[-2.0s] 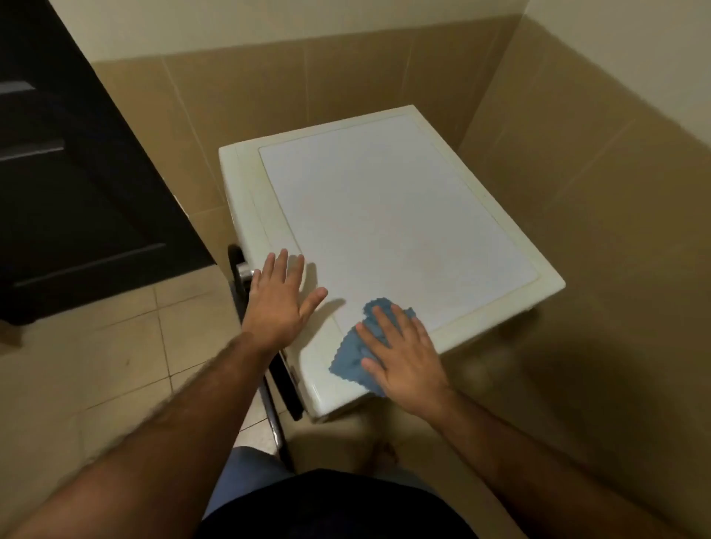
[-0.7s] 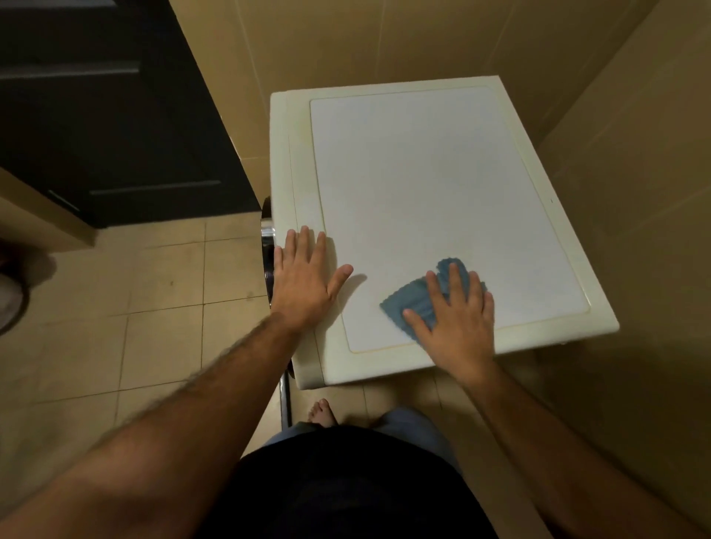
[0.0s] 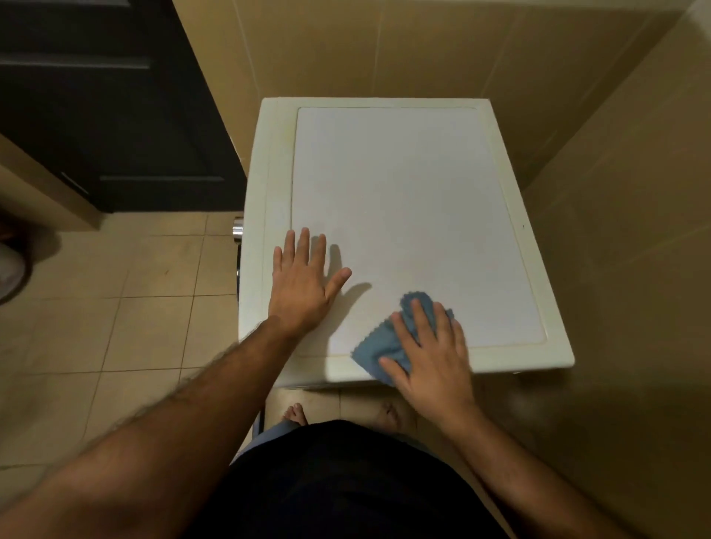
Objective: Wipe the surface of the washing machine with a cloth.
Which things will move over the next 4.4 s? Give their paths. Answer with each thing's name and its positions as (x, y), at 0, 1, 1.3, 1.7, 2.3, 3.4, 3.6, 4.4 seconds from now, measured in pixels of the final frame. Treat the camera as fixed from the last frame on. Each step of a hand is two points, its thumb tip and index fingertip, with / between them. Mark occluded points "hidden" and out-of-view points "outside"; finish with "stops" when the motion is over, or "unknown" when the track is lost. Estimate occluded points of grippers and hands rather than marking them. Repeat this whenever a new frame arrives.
blue cloth: (402, 339) (499, 305) (517, 323) (520, 327) (538, 301) (506, 254) (493, 235) (456, 214)
left hand: (348, 268)/(319, 232) (412, 273)/(375, 238) (427, 275)/(391, 240) (429, 268)/(395, 232) (443, 252)/(412, 219) (463, 220)/(422, 196) (446, 216)/(405, 194) (365, 227)/(320, 212)
right hand: (385, 357)/(401, 316) (489, 310)/(499, 284) (513, 332)/(509, 307) (511, 335)/(511, 310) (538, 296)/(535, 282) (499, 239)/(519, 214) (492, 221)/(505, 204) (436, 210)/(448, 189)

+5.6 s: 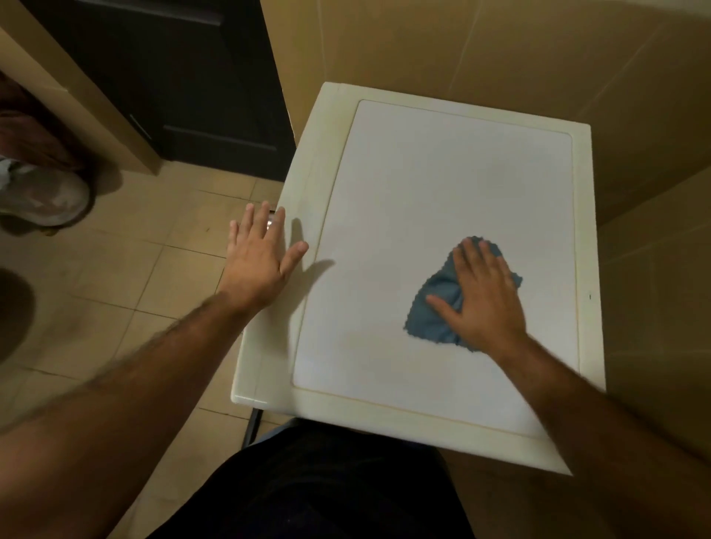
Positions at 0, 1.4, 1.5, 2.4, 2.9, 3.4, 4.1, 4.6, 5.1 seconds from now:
blue cloth: (462, 298) (356, 244) (356, 252) (346, 184) (350, 194) (384, 181) (410, 232) (471, 208) (530, 208)
left hand: (304, 240)/(278, 206) (283, 227)/(264, 194) (282, 224)/(264, 191) (277, 190)/(261, 168) (282, 185)/(262, 161) (302, 194)/(278, 165) (368, 207)/(338, 179) (416, 221)/(380, 191) (435, 231)/(397, 197)
right hand: (429, 294)/(460, 252) (329, 250)/(349, 215) (330, 257)/(343, 217) (332, 176)/(347, 152) (339, 190)/(348, 168) (373, 175)/(384, 154) (400, 232)/(403, 203) (457, 210)/(466, 182) (518, 207)/(530, 179)

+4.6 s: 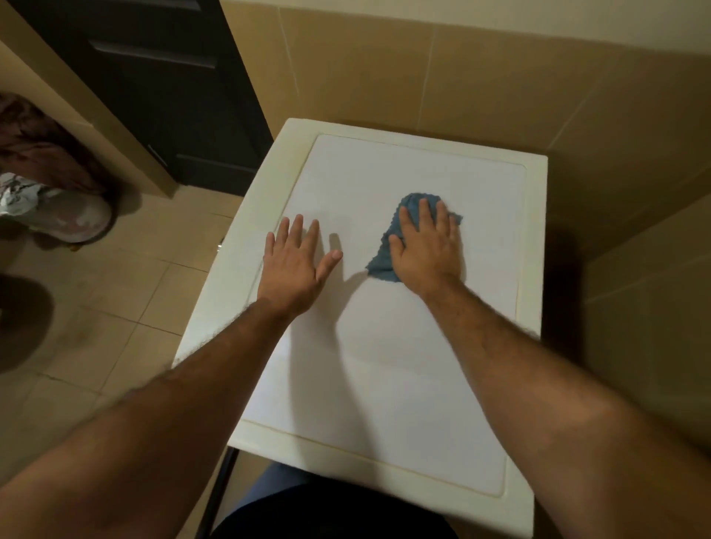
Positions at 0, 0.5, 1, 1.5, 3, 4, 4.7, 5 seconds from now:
blue cloth: (412, 238) (473, 239) (491, 286) (506, 212) (471, 162) (303, 155) (346, 167) (408, 175)
left hand: (337, 250)/(314, 220) (352, 261)/(326, 226) (406, 251)/(382, 216) (441, 189)/(421, 158) (313, 129)/(305, 102) (256, 124)/(251, 101) (305, 131)/(299, 107) (350, 137)/(340, 113)
right hand: (396, 239)/(408, 212) (459, 237)/(475, 210) (487, 281)/(500, 254) (503, 201)/(518, 178) (460, 145)/(488, 134) (292, 146)/(309, 122) (338, 159)/(348, 135) (401, 167)/(411, 146)

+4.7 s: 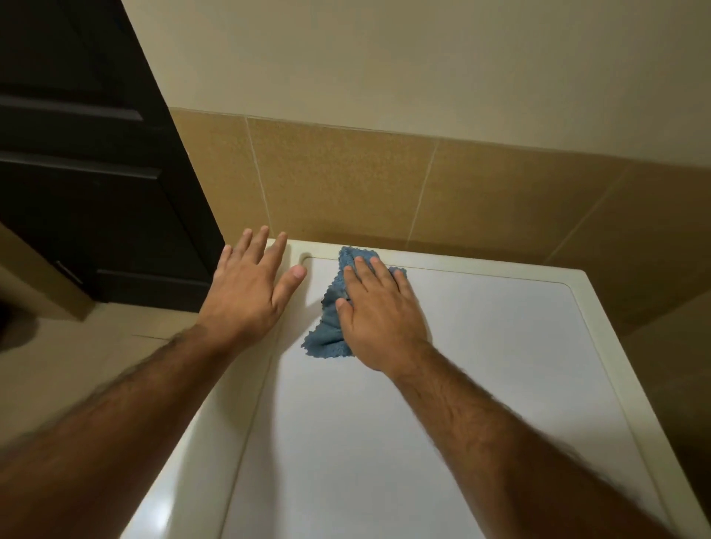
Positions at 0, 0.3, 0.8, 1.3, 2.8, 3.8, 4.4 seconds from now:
blue cloth: (351, 302) (438, 308) (545, 326) (510, 344) (520, 403) (407, 523) outside
left hand: (300, 266)/(282, 229) (366, 270)/(338, 234) (418, 293)/(386, 253) (302, 284)/(282, 247) (384, 402)/(342, 331) outside/(120, 459) outside
right hand: (342, 294)/(348, 259) (433, 301)/(431, 269) (529, 318)/(539, 284) (477, 333)/(518, 306) (504, 395)/(503, 350) (377, 521)/(410, 452) outside

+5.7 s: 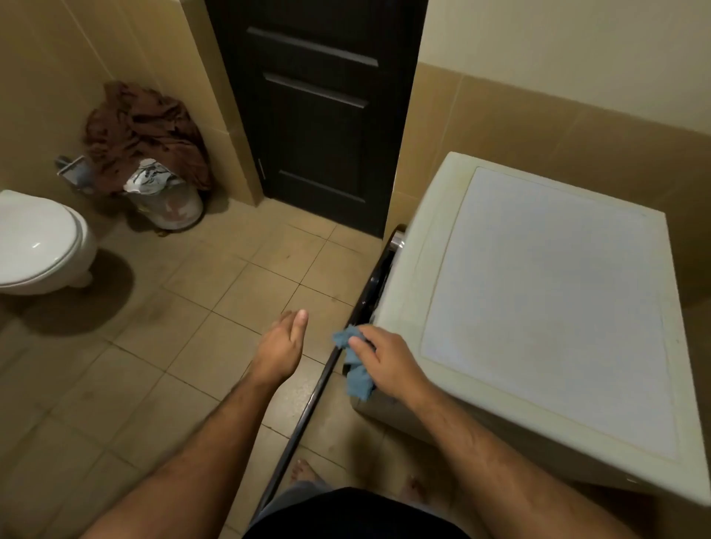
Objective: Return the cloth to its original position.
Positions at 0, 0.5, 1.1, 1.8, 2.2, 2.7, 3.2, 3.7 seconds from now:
blue cloth: (355, 360) (269, 297) (71, 250) outside outside outside outside outside
left hand: (304, 311)/(300, 311) (244, 291)/(253, 297) (50, 252)/(54, 244) outside outside outside outside outside
right hand: (351, 336)/(350, 344) (269, 275)/(263, 265) (70, 242)/(65, 236) outside outside outside outside outside

